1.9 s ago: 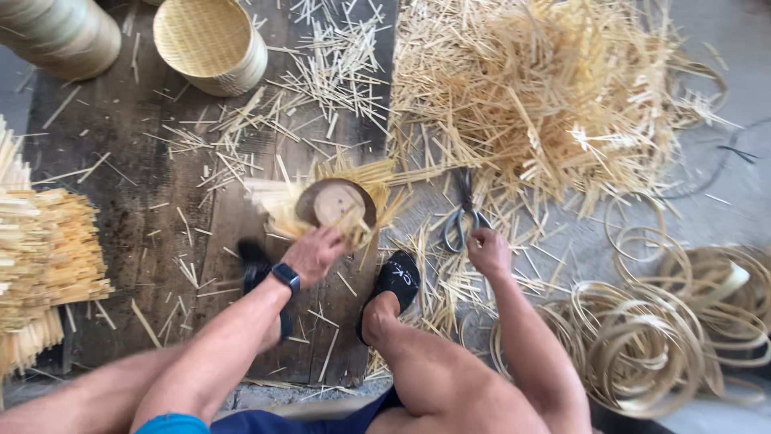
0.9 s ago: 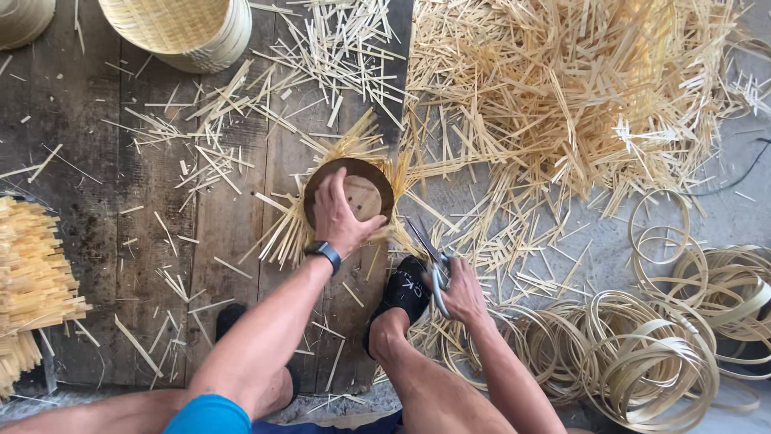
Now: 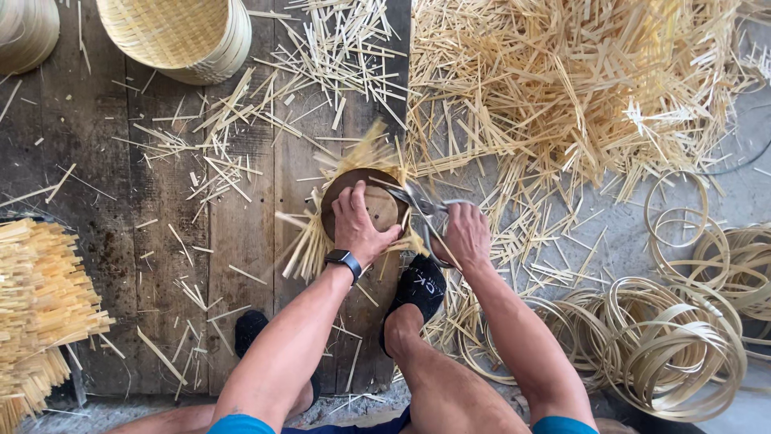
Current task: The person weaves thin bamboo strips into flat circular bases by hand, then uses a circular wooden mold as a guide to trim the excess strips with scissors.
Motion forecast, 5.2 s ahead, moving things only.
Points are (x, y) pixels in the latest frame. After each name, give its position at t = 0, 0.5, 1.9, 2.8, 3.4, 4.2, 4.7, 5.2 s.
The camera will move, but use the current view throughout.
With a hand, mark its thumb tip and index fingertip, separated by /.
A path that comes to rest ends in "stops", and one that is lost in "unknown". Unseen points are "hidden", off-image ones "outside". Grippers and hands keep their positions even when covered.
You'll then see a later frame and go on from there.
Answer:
metal scissors: (419, 205) (422, 202) (422, 201) (427, 212) (413, 203) (398, 193) (513, 218) (506, 223)
round wooden mold: (365, 206) (367, 213) (369, 217) (368, 220) (364, 221) (360, 222) (364, 217) (370, 233)
round woven bamboo tray: (363, 206) (365, 213) (366, 216) (368, 220) (364, 221) (360, 222) (364, 217) (373, 229)
fringe of bamboo offcuts: hidden hidden (379, 172) (406, 185) (430, 202) (437, 226) (446, 204) (446, 204)
left hand: (397, 225)/(358, 180) (382, 245)/(378, 187) (375, 250)/(388, 197) (383, 247)/(373, 189) (376, 250)/(379, 196) (360, 259)/(381, 209) (368, 203)/(337, 183) (392, 192)/(382, 180)
right hand: (435, 231)/(457, 212) (433, 220)/(447, 195) (441, 217)/(449, 217) (432, 215)/(448, 186) (450, 220)/(458, 215) (442, 230)/(450, 220) (497, 228)/(517, 244) (407, 233)/(407, 238)

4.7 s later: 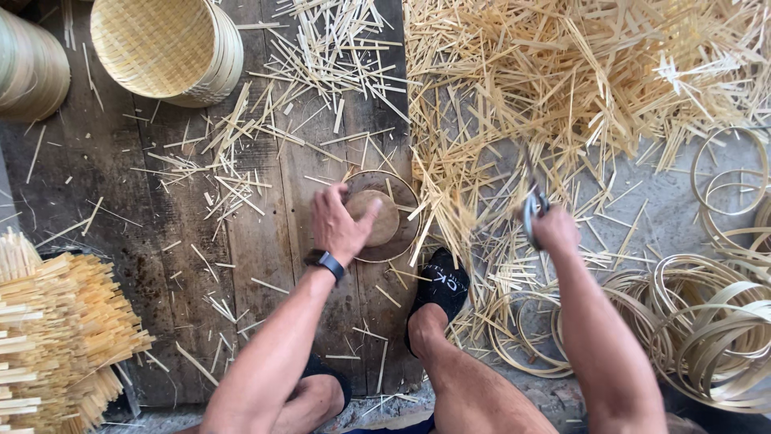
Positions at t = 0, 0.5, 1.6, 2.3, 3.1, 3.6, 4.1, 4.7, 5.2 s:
round wooden mold: (373, 216) (383, 231) (386, 230) (381, 208) (410, 228) (469, 224) (467, 219) (478, 221) (377, 183)
round woven bamboo tray: (373, 216) (386, 226) (388, 230) (381, 210) (352, 218) (344, 212) (294, 109) (138, 14) (135, 37)
left hand: (376, 202)/(344, 184) (401, 187)/(390, 176) (349, 213)/(344, 211) (356, 234)/(359, 231) (299, 199)/(324, 215) (301, 236)/(294, 217) (263, 162)/(267, 152) (179, 73)/(188, 62) outside
right hand: (519, 211)/(543, 225) (421, 227)/(422, 232) (430, 228)/(429, 232) (414, 236)/(414, 243) (422, 240)/(426, 196) (509, 239)/(483, 214) (503, 227)/(484, 202) (513, 225)/(494, 206) (407, 190)/(393, 180)

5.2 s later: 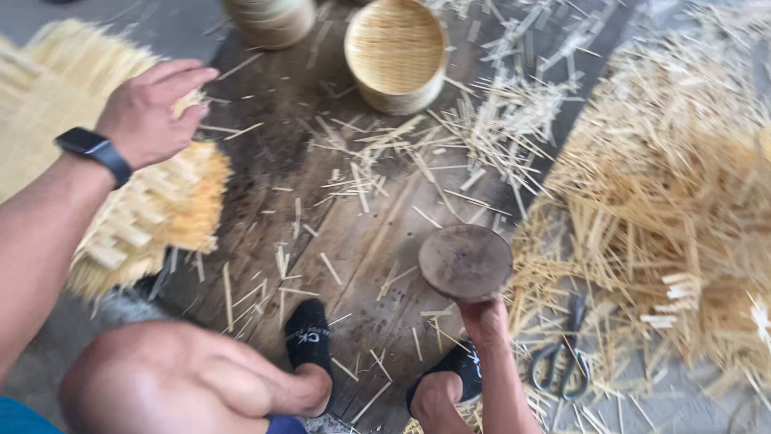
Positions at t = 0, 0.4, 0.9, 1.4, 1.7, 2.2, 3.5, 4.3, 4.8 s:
round wooden mold: (465, 262) (458, 286) (453, 271) hidden hidden hidden hidden hidden hidden
square woven bamboo mat: (66, 127) (25, 177) (29, 171) (450, 260) (455, 277) (454, 278) (468, 279) (459, 278) (459, 278)
bamboo rim hoop: hidden hidden hidden hidden hidden hidden outside (585, 433) outside
left hand: (207, 117)/(213, 81) (141, 242)/(143, 212) outside (416, 340)/(422, 325) (410, 323)/(430, 289) (419, 296)/(413, 260) (429, 328)/(458, 292) (564, 410)/(582, 395) (497, 289)/(505, 359)
right hand: (487, 284)/(478, 268) (477, 315)/(471, 310) (477, 321)/(468, 316) (555, 349)/(511, 326) (499, 334)/(497, 330) (463, 318)/(491, 303) outside (668, 393)/(638, 375) (506, 375)/(512, 361)

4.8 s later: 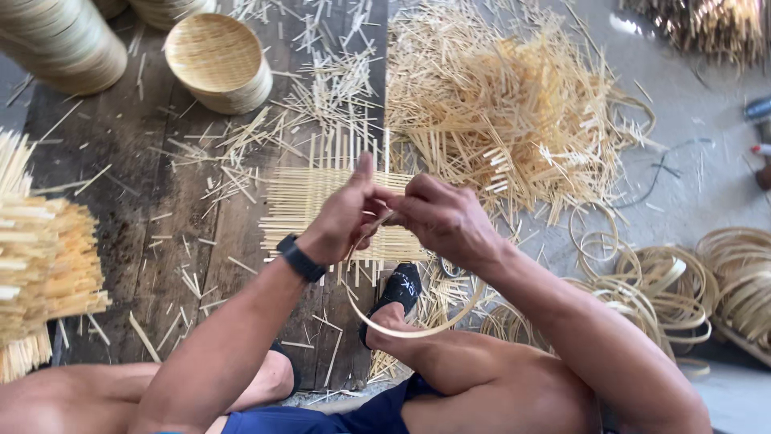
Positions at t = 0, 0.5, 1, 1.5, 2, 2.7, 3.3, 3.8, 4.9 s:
square woven bamboo mat: (331, 207) (331, 207) (331, 207) (331, 207) (331, 207) (331, 207) (331, 207) (331, 207) (356, 175)
bamboo rim hoop: (413, 277) (404, 277) (396, 216) (389, 222) (361, 214) (347, 203) (343, 208) (342, 212) (356, 194)
left hand: (359, 159)/(391, 213) (345, 160)/(362, 219) (357, 155)/(372, 178) (348, 168)/(342, 191) (311, 170)/(309, 190) (307, 201)/(302, 192) (304, 204)/(302, 201) (305, 205)/(298, 201) (354, 166)/(353, 159)
right hand: (394, 218)/(391, 204) (387, 216)/(370, 205) (442, 171)/(433, 165) (457, 185)/(461, 218) (422, 175)/(428, 205) (386, 204)/(389, 201) (379, 208)/(386, 206) (380, 214)/(385, 210) (328, 236)/(329, 197)

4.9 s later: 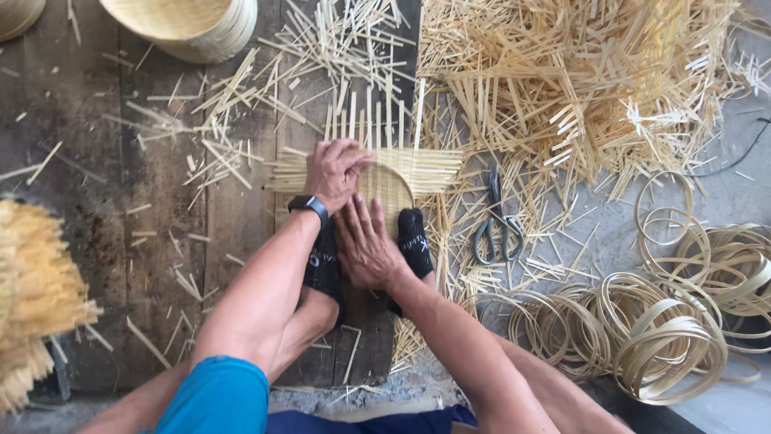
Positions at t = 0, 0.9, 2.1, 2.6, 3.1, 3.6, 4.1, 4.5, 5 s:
metal scissors: (495, 218) (495, 218) (486, 224) (482, 253) (501, 316) (572, 190) (480, 276) (435, 215) (442, 206)
round wooden mold: hidden hidden (359, 209) (374, 208) (378, 204) (383, 210) (379, 206) (379, 209) (385, 215)
square woven bamboo mat: (373, 187) (370, 208) (358, 207) (375, 205) (380, 202) (385, 207) (380, 205) (379, 208) (385, 215)
left hand: (372, 165)/(371, 154) (373, 159)/(368, 164) (392, 228)/(354, 182) (380, 240)/(393, 185) (395, 233)/(374, 184) (393, 240)/(377, 189) (394, 236)/(377, 186) (394, 235)/(379, 187) (384, 246)/(393, 196)
right hand: (343, 258)/(341, 209) (389, 156)/(387, 169) (485, 255)/(487, 243) (469, 261)/(489, 264) (521, 327)/(530, 311) (579, 200)/(600, 211) (475, 291)/(496, 276) (438, 231)/(460, 223) (462, 211)/(473, 207)

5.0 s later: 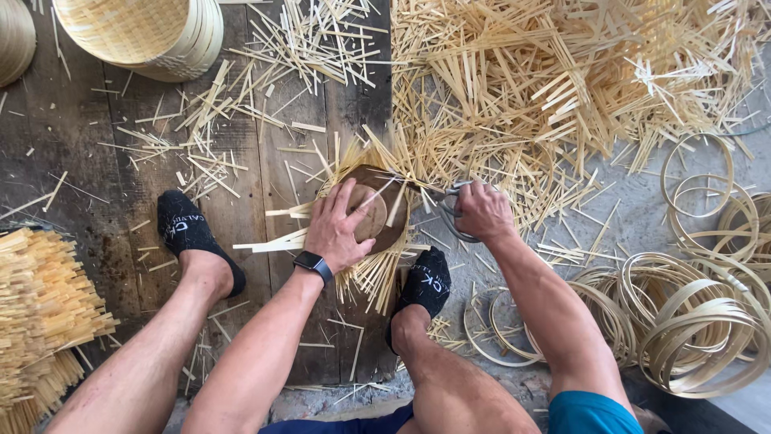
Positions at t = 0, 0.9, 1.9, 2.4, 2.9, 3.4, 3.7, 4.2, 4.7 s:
metal scissors: (438, 194) (445, 196) (440, 192) (432, 188) (432, 195) (439, 194) (415, 193) (426, 206) (424, 193)
left hand: (371, 241)/(373, 190) (384, 232)/(365, 185) (381, 229)/(367, 187) (382, 234)/(356, 183) (376, 237)/(366, 184) (389, 241)/(381, 189) (388, 235)/(380, 188) (391, 243)/(387, 189) (377, 248)/(387, 207)
right hand: (456, 198)/(469, 192) (459, 201)/(474, 198) (452, 205)/(465, 184) (461, 202)/(463, 183) (456, 202)/(454, 193) (455, 210)/(462, 193) (438, 208)/(448, 177) (447, 211)/(459, 191) (438, 208)/(442, 194)

